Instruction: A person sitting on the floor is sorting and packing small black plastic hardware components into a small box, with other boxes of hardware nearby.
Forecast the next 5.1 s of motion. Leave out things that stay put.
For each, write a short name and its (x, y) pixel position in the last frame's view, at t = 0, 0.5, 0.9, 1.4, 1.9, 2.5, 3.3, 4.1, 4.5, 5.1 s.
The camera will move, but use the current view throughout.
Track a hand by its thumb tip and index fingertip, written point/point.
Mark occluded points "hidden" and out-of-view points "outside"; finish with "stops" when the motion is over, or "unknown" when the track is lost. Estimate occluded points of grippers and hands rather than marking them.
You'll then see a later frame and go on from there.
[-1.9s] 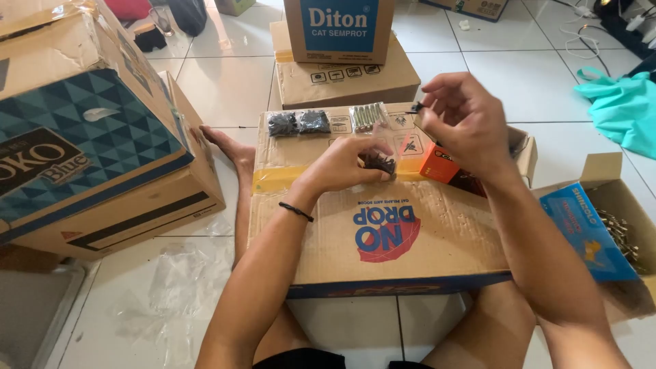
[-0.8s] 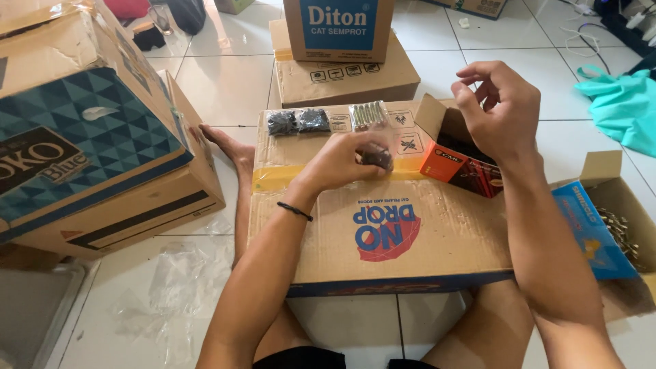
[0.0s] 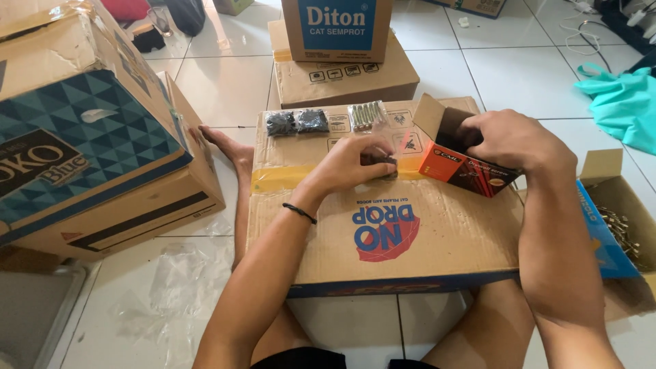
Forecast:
left hand: (394, 170)/(393, 158) (396, 177)/(396, 150) stops
right hand: (474, 153)/(459, 141) (478, 152)/(459, 147) (473, 152)/(460, 138) (474, 148)/(468, 152) (464, 149)/(458, 153) (418, 121)/(417, 107) (458, 147)/(447, 136) (454, 141)/(444, 139) (425, 107)/(426, 99) (459, 137)/(453, 130)

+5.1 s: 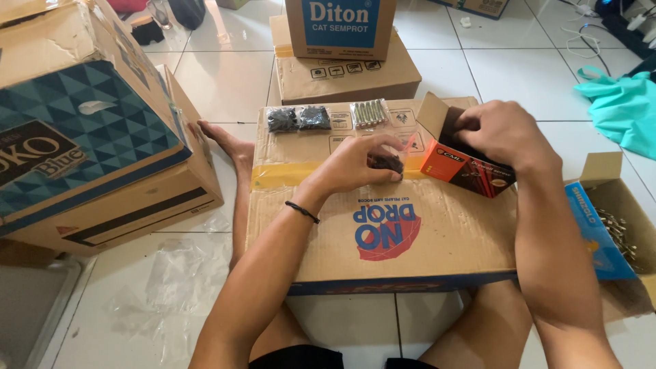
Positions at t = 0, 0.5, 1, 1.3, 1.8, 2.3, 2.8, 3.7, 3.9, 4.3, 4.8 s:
small black screw: hidden hidden hidden hidden hidden hidden hidden (451, 105) (416, 117) hidden hidden
right hand: (462, 137)/(456, 130) (468, 150)/(452, 145) (468, 144)/(457, 142) (431, 107)/(440, 99) (461, 129)/(456, 125) (458, 153)/(448, 144) (459, 151)/(450, 152) (459, 107)/(468, 100) (429, 117)/(432, 110) (460, 103)/(466, 107) (456, 141)/(451, 135)

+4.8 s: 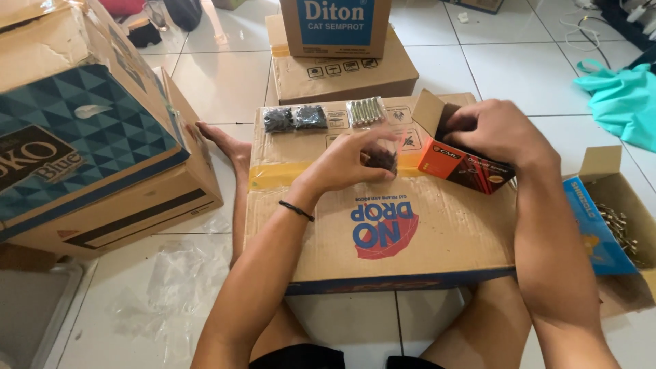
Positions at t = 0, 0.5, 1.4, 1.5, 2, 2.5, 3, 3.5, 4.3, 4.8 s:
left hand: (391, 178)/(400, 140) (395, 178)/(402, 157) (389, 180)/(404, 138) (387, 179)/(404, 136) (388, 183)/(404, 142) (388, 181)/(403, 142) (388, 182)/(402, 147) (389, 182)/(402, 147) (388, 181)/(405, 142) (386, 179)/(402, 140)
right hand: (452, 138)/(446, 132) (451, 151)/(443, 149) (450, 145)/(441, 145) (451, 136)/(443, 134) (417, 121)/(419, 103) (451, 141)/(444, 137) (447, 154)/(444, 146) (452, 136)/(446, 121) (454, 92)/(456, 84) (454, 142)/(446, 135)

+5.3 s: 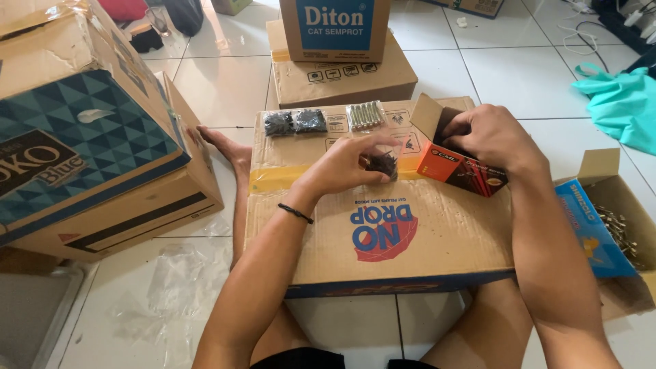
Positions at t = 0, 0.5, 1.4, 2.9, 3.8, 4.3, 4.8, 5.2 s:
left hand: (387, 181)/(398, 145) (386, 180)/(398, 146) (392, 182)/(395, 161) (393, 180)/(396, 164) (392, 182)/(396, 164) (393, 181)/(397, 165) (395, 183)/(401, 157) (395, 182)/(401, 158)
right hand: (451, 141)/(443, 138) (452, 119)/(447, 105) (448, 126)/(446, 128) (444, 145)/(435, 144) (438, 137)/(439, 134) (437, 130)/(437, 123) (442, 133)/(438, 119) (442, 130)/(435, 122)

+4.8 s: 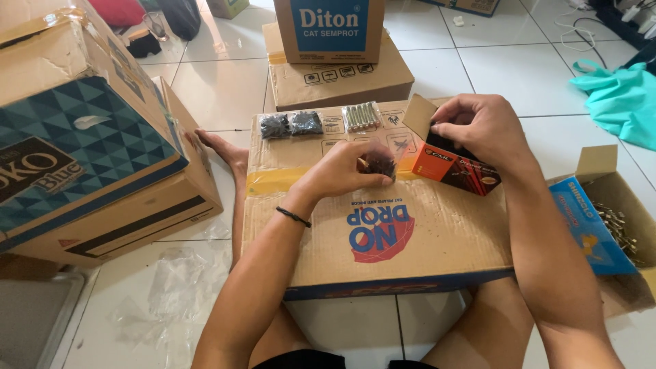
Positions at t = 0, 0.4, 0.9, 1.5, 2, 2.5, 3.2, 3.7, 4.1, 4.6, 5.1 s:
right hand: (438, 133)/(433, 118) (438, 130)/(431, 121) (440, 128)/(432, 116) (441, 124)/(436, 114) (439, 120)/(434, 117) (438, 120)/(435, 114) (433, 118)/(433, 116) (438, 120)/(432, 110) (442, 118)/(436, 110) (456, 122)/(438, 111) (450, 126)/(437, 107)

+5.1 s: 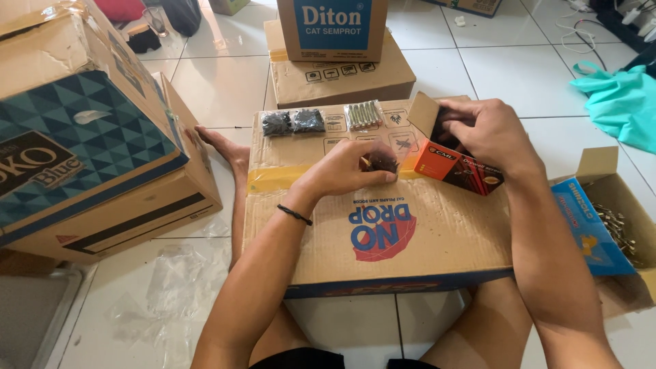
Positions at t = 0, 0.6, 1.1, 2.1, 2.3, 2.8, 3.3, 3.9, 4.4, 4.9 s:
left hand: (394, 179)/(401, 160) (394, 179)/(401, 160) (395, 179)/(401, 160) (396, 179)/(401, 159) (396, 175)/(400, 154) (385, 147)/(391, 116) (382, 140)/(383, 140) (384, 141)/(384, 121) (384, 151)/(382, 117) (381, 148)/(381, 127)
right hand: (453, 126)/(440, 106) (451, 123)/(440, 108) (441, 137)/(439, 118) (419, 124)/(428, 111) (429, 118)/(429, 107) (446, 142)/(440, 147) (434, 150)/(433, 146) (460, 89)/(458, 86) (441, 105)/(441, 103) (443, 148)/(439, 145)

